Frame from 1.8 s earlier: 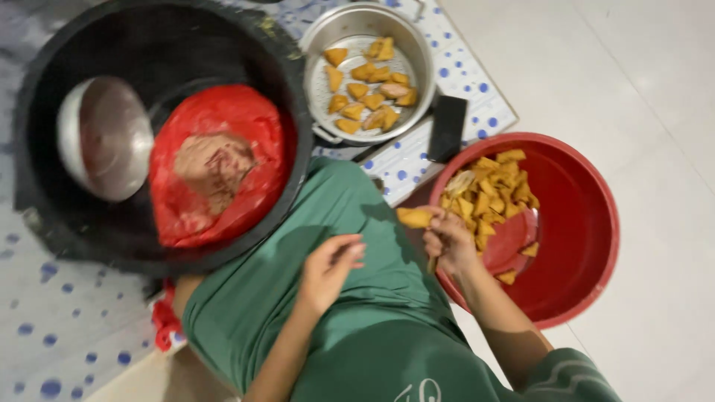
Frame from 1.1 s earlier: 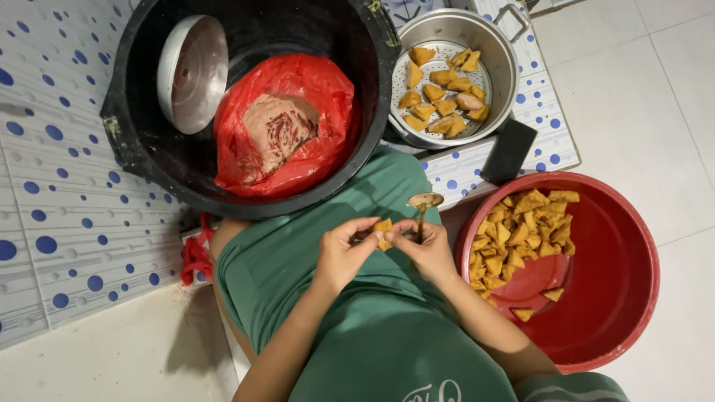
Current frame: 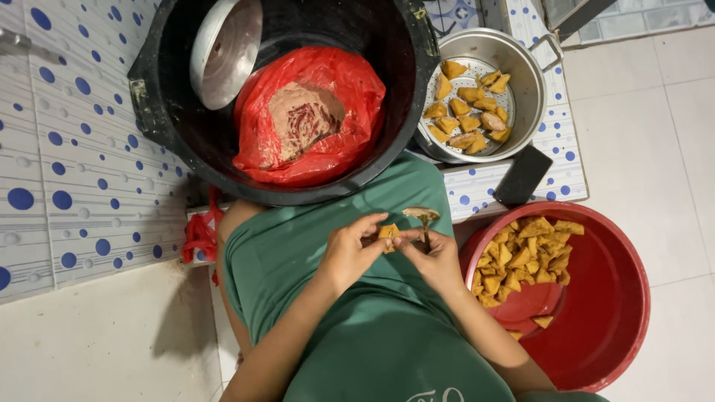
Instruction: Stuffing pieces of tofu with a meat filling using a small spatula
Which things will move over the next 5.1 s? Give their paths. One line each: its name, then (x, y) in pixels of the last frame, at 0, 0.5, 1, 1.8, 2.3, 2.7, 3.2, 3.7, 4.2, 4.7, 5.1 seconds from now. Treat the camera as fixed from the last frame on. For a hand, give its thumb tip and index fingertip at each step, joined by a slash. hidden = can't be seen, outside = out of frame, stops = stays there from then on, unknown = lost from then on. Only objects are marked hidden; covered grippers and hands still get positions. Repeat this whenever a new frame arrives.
small gold spoon (spatula): (426, 232) (400, 207) (348, 158) hidden hidden (327, 121) (364, 191) (381, 215) (393, 204) (382, 216) (385, 217)
fried tofu piece: (388, 237) (362, 208) (314, 174) (290, 158) (288, 158) (284, 164) (322, 190) (329, 214) (315, 193) (334, 197) (346, 206)
left hand: (389, 242)/(385, 214) (360, 213)/(362, 200) (325, 187)/(323, 184) (306, 179)/(302, 175) (303, 179)/(299, 175) (297, 178)/(296, 177) (325, 194)/(324, 196) (334, 215)/(334, 215) (321, 198)/(317, 197) (337, 205)/(334, 203) (348, 210)/(346, 208)
right hand: (394, 240)/(395, 234) (377, 214)/(377, 210) (330, 176)/(330, 174) (321, 127)/(322, 129) (319, 130)/(324, 137) (349, 126)/(337, 127) (379, 206)/(365, 192) (406, 226)/(388, 215) (406, 219)/(392, 207) (396, 226)/(384, 220) (403, 229)/(387, 222)

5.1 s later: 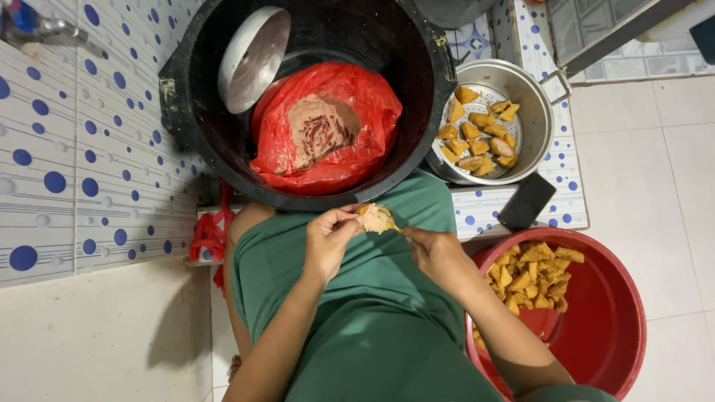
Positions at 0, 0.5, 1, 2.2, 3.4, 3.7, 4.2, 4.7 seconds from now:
small gold spoon (spatula): (398, 229) (400, 229) (407, 234) (481, 165) (565, 286) (556, 263) (531, 256) (540, 232)
fried tofu piece: (365, 214) (366, 218) (368, 221) (455, 185) (507, 121) stops
left hand: (363, 219)/(360, 217) (361, 221)/(357, 219) (363, 222)/(360, 218) (384, 211)/(390, 204) (388, 211)/(391, 207) (377, 220)/(381, 214) (384, 228)/(390, 221) (415, 243)/(415, 226)
right hand: (415, 242)/(399, 233) (422, 246)/(403, 234) (428, 249)/(410, 236) (468, 189)/(470, 174) (537, 262)/(544, 271) (531, 250)/(533, 256) (520, 251)/(521, 253) (507, 231)/(512, 232)

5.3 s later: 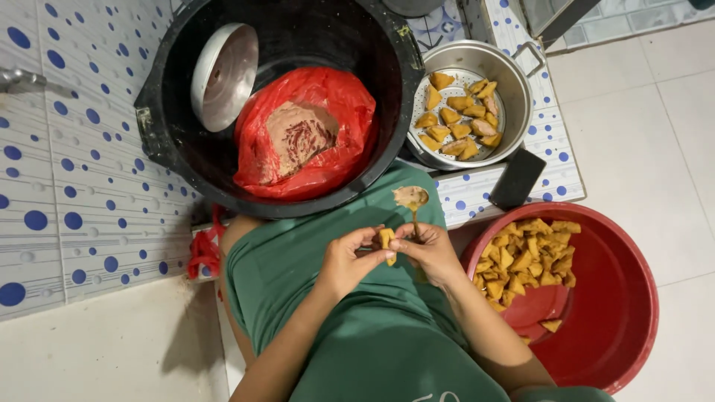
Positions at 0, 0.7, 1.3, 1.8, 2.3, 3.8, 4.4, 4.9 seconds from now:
small gold spoon (spatula): (416, 221) (404, 199) (331, 132) hidden hidden (353, 192) (381, 195) (375, 202)
fried tofu piece: (388, 242) (370, 227) (307, 165) (297, 162) (294, 163) (333, 191) (335, 192) (342, 192)
left hand: (391, 254)/(382, 228) (364, 222)/(360, 220) (301, 166)/(299, 167) (295, 169)/(289, 164) (291, 168)/(285, 163) (322, 192)/(326, 189) (318, 198)/(323, 196) (336, 195)/(332, 192)
right hand: (387, 242)/(395, 235) (379, 224)/(386, 216) (324, 144)/(328, 142) (316, 137)/(321, 135) (307, 136)/(314, 134) (380, 207)/(360, 192) (416, 211)/(387, 196) (395, 214)/(373, 204)

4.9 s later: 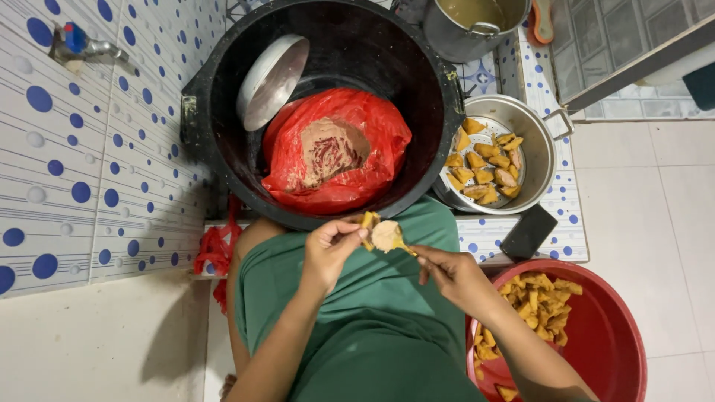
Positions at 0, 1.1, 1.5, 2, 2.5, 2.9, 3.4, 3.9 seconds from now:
small gold spoon (spatula): (407, 248) (420, 261) (434, 250) (447, 237) (445, 244) (510, 149) (546, 186) (513, 318)
fried tofu piece: (369, 228) (385, 246) (383, 238) (400, 268) (419, 274) (491, 160) (468, 135) (468, 135)
left hand: (366, 232)/(361, 227) (371, 246)/(370, 248) (373, 236)/(371, 233) (391, 263)/(393, 258) (405, 261)/(411, 263) (385, 227)/(390, 227) (380, 224)/(385, 222) (397, 243)/(403, 242)
right hand: (424, 263)/(406, 249) (435, 281)/(427, 266) (448, 270)/(436, 254) (449, 255)/(442, 238) (432, 273)/(431, 259) (491, 167)/(501, 165) (521, 188)/(528, 183) (488, 308)/(496, 310)

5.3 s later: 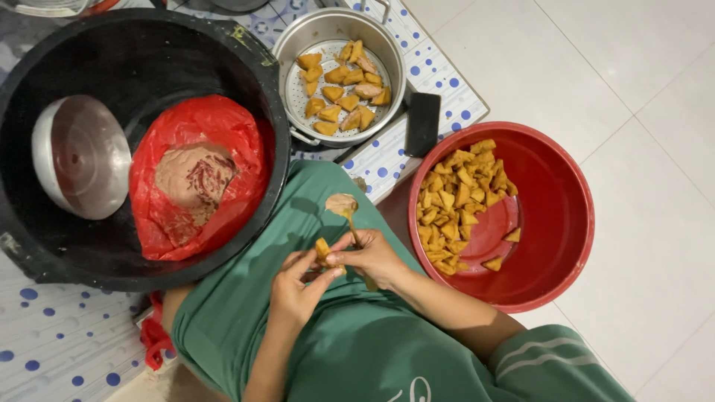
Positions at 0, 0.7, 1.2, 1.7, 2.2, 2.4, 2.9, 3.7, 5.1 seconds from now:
small gold spoon (spatula): (353, 229) (348, 229) (315, 219) (241, 199) (209, 167) (229, 162) (207, 167) (150, 179) (293, 230)
fried tofu piece: (326, 254) (316, 258) (288, 252) (236, 239) (192, 237) (201, 237) (192, 237) (182, 248) (248, 246)
left hand: (339, 272)/(320, 245) (308, 260)/(307, 250) (281, 250)/(282, 245) (230, 241)/(228, 239) (188, 244)/(187, 243) (198, 244)/(191, 241) (192, 243)/(185, 240) (176, 253)/(175, 251) (236, 252)/(239, 246)
right hand: (323, 258)/(329, 249) (322, 258)/(326, 246) (294, 250)/(296, 239) (235, 230)/(234, 223) (231, 173)/(228, 171) (234, 178)/(235, 168) (214, 183)/(219, 184) (160, 183)/(148, 181) (326, 232)/(296, 229)

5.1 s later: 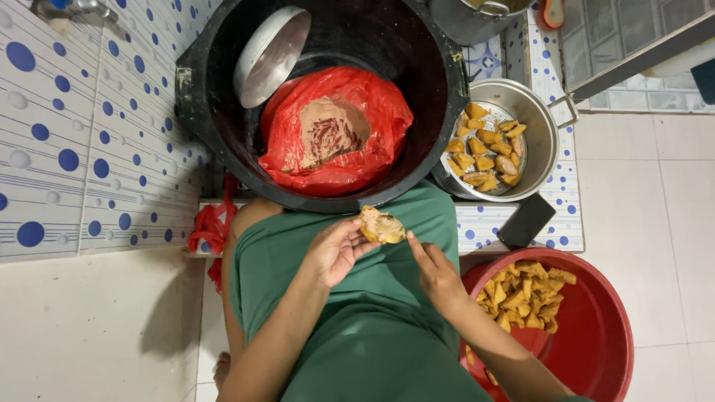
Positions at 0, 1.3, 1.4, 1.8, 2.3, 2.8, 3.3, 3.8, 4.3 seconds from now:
small gold spoon (spatula): (404, 236) (418, 236) (416, 240) (423, 236) (414, 253) (450, 244) (430, 255) (440, 241) (447, 224)
fried tofu piece: (372, 224) (385, 233) (384, 231) (377, 226) (391, 241) (375, 225) (393, 257) (400, 257) (423, 249)
left hand: (360, 222)/(365, 219) (384, 226)/(379, 220) (381, 225)/(378, 220) (370, 222)/(368, 220) (380, 237)/(380, 237) (364, 222)/(367, 222) (385, 249)/(386, 245) (393, 246)/(397, 248) (407, 236)/(412, 241)
right hand: (428, 257)/(411, 238) (438, 261)/(420, 242) (438, 264)/(420, 245) (438, 263)/(423, 245) (431, 274)/(420, 257) (461, 270)/(453, 252) (456, 279)/(435, 262) (422, 275)/(424, 240) (432, 254)/(435, 236)

